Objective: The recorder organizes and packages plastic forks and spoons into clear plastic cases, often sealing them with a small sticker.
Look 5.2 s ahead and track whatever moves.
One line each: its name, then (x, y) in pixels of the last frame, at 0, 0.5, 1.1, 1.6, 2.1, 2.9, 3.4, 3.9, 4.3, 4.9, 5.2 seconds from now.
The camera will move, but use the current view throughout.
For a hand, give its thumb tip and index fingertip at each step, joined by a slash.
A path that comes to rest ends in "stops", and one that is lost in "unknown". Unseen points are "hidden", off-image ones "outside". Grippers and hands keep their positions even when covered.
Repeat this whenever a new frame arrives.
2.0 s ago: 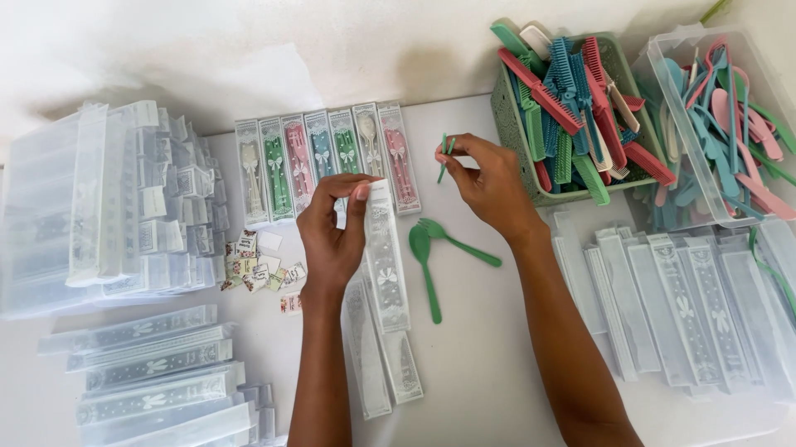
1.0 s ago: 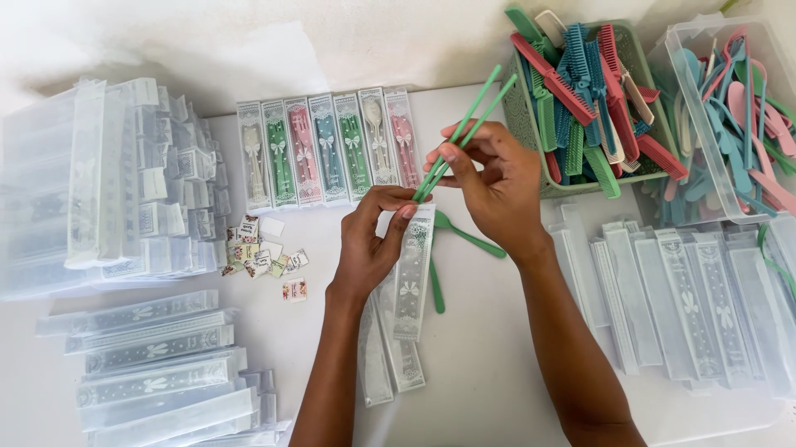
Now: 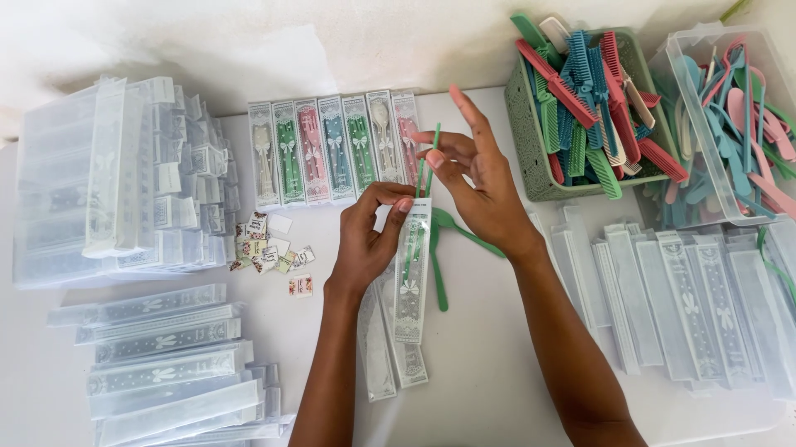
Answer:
pair of green chopsticks: (424, 186) (399, 275) (402, 276) (411, 280) (406, 274) hidden hidden hidden hidden hidden hidden
green plastic fork: (468, 235) (468, 235) (457, 202) (473, 138) (465, 148) (407, 223) (404, 254) (409, 254) hidden hidden hidden
green plastic spoon: (437, 263) (437, 263) (437, 263) (437, 263) (437, 263) (437, 263) (437, 263) (437, 263) (437, 263) (439, 242) (476, 151)
left hand: (409, 201)/(403, 204) (394, 195)/(394, 202) (390, 190)/(392, 193) (411, 198)/(413, 203) (409, 196)/(410, 197) (398, 193)/(394, 193) (399, 193)/(396, 195) (397, 194)/(392, 196) (389, 191)/(387, 195) (395, 194)/(394, 199) (403, 196)/(401, 201)
right hand: (432, 159)/(445, 99) (431, 166)/(421, 165) (463, 212)/(464, 203) (495, 123)/(493, 108) (491, 127)/(485, 116) (426, 173)/(416, 171) (423, 186)/(422, 189) (417, 203)/(419, 195) (433, 185)/(430, 199) (432, 221)/(440, 214) (494, 138)/(509, 129)

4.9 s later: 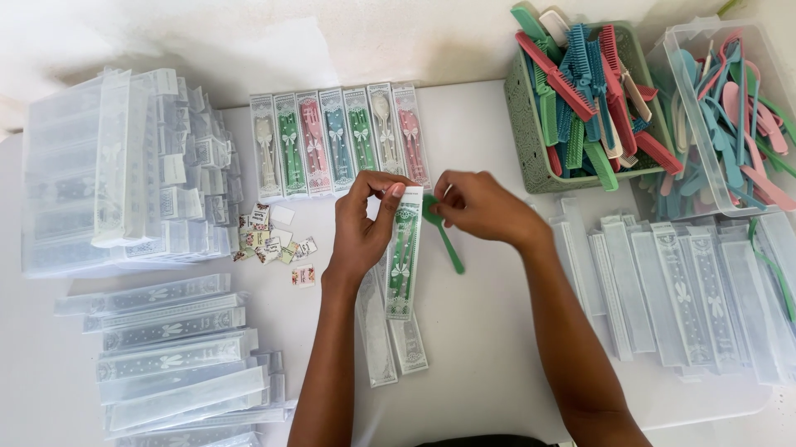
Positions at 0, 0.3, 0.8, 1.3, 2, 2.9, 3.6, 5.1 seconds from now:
clear plastic case with bow print: (403, 255) (407, 256) (413, 259) (409, 258) (407, 257) (410, 254) (414, 250) (417, 245)
green plastic spoon: (443, 232) (481, 141) (473, 147) (442, 169) (422, 206) hidden hidden hidden
left hand: (400, 185)/(398, 191) (407, 187)/(405, 192) (417, 191)/(415, 194) (415, 189)/(411, 194) (414, 190)/(409, 190) (411, 186)/(405, 188) (413, 186)/(409, 187) (408, 173)/(371, 140)
right hand: (435, 212)/(443, 205) (498, 130)/(513, 121) (500, 127)/(516, 121) (455, 149)/(469, 114) (441, 162)/(439, 157) (434, 187)/(421, 185) (421, 194)/(422, 183) (424, 179)/(422, 173)

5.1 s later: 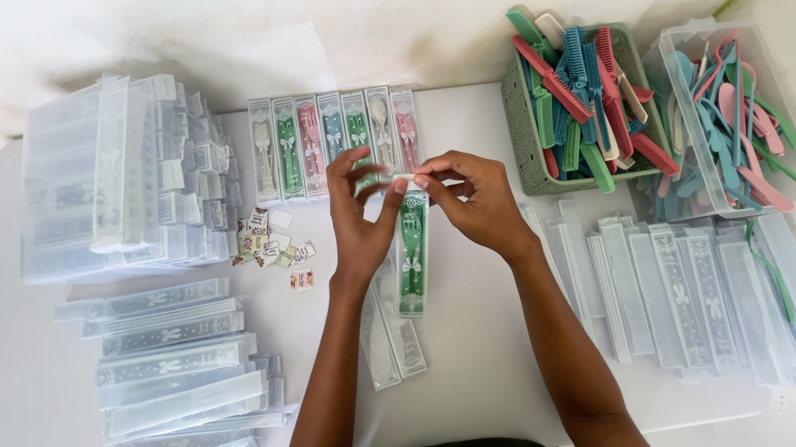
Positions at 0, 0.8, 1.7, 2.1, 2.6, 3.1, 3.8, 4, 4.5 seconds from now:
clear plastic case with bow print: (413, 248) (413, 238) (406, 221) (424, 172) (436, 130) (435, 127) (438, 133) stops
clear plastic case with bow print: (403, 335) (403, 335) (403, 335) (403, 335) (403, 335) (403, 335) (403, 335) (395, 322) (421, 290)
left hand: (404, 177)/(368, 145) (401, 188)/(400, 182) (367, 173)/(359, 173) (343, 161)/(333, 144) (316, 168)/(292, 148) (321, 175)/(300, 155) (318, 172)/(301, 157) (318, 168)/(308, 155) (394, 202)/(397, 195)
right hand: (420, 183)/(418, 177) (421, 182)/(418, 172) (403, 218)/(412, 170) (423, 209)/(434, 171) (428, 155)/(440, 134) (423, 155)/(439, 134) (405, 216)/(405, 206) (367, 268)/(379, 231) (398, 226)/(406, 214)

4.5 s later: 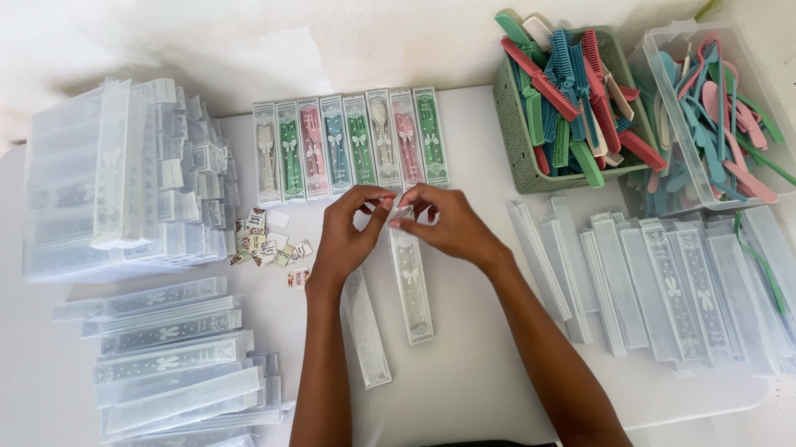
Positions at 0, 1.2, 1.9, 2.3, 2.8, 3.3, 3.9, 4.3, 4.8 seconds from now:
clear plastic case with bow print: (410, 276) (437, 243) (450, 267) (457, 265) (454, 268) (442, 266) (410, 259) (407, 257) (378, 266)
left hand: (389, 202)/(392, 194) (398, 190)/(405, 187) (397, 199)/(408, 166) (400, 197)/(407, 178) (399, 202)/(409, 182) (414, 195)/(416, 194) (389, 184)/(382, 193) (374, 177)/(369, 187) (345, 188)/(340, 203)
right hand: (394, 225)/(401, 214) (418, 200)/(418, 193) (416, 200)/(416, 193) (420, 196)/(420, 186) (419, 197)/(419, 187) (421, 192)/(419, 182) (431, 172)/(433, 165) (633, 50)/(637, 50) (747, 93)/(755, 81)

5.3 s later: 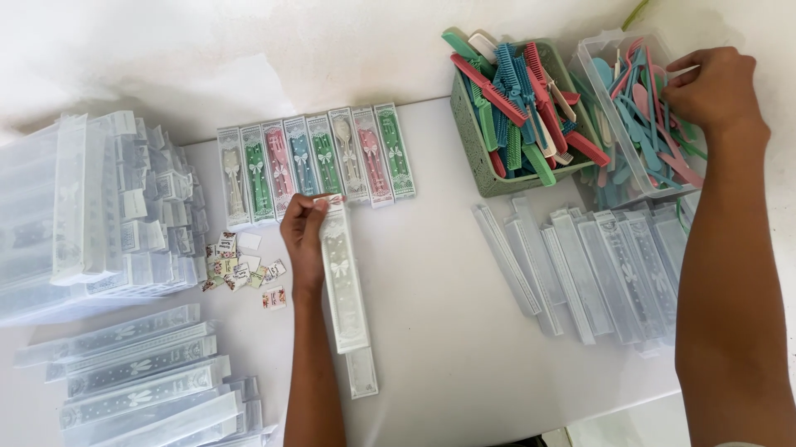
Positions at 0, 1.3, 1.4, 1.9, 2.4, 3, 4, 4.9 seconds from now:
bunch of pink plastic utensils: hidden (671, 111) (662, 110) (658, 84) (650, 84) (675, 93) (676, 97) (651, 99)
right hand: (677, 91)/(675, 78) (661, 96)/(678, 80) (667, 93)/(678, 84) (658, 88)/(676, 86) (643, 82)/(651, 80) (672, 71)/(695, 62) (687, 129)/(696, 117) (647, 123)/(664, 116)

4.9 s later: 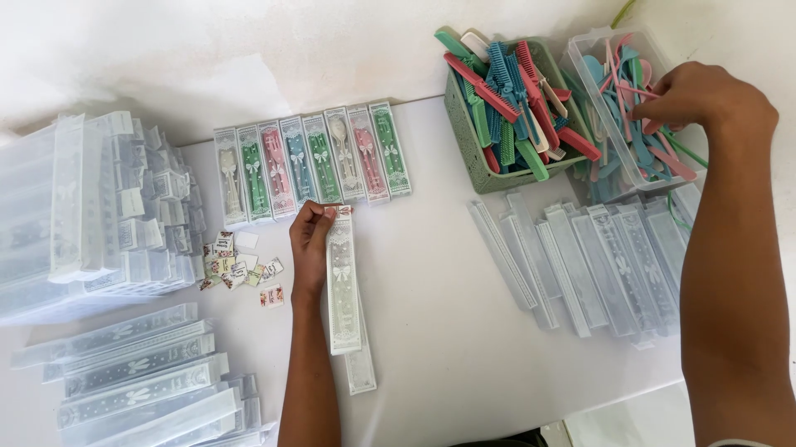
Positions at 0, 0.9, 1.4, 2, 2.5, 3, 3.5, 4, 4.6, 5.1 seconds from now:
bunch of pink plastic utensils: (644, 97) (634, 97) (646, 80) (677, 13) (656, 45) (657, 53) (696, 8) (434, 219) (403, 237) (392, 236)
right hand: (640, 121)/(657, 114) (612, 59)/(632, 72) (628, 100)/(637, 106) (681, 31)/(665, 33) (624, 77)/(636, 91) (627, 100)/(660, 102) (672, 28)/(677, 20) (406, 226)/(424, 214) (396, 247)/(404, 242) (377, 240)/(379, 225)

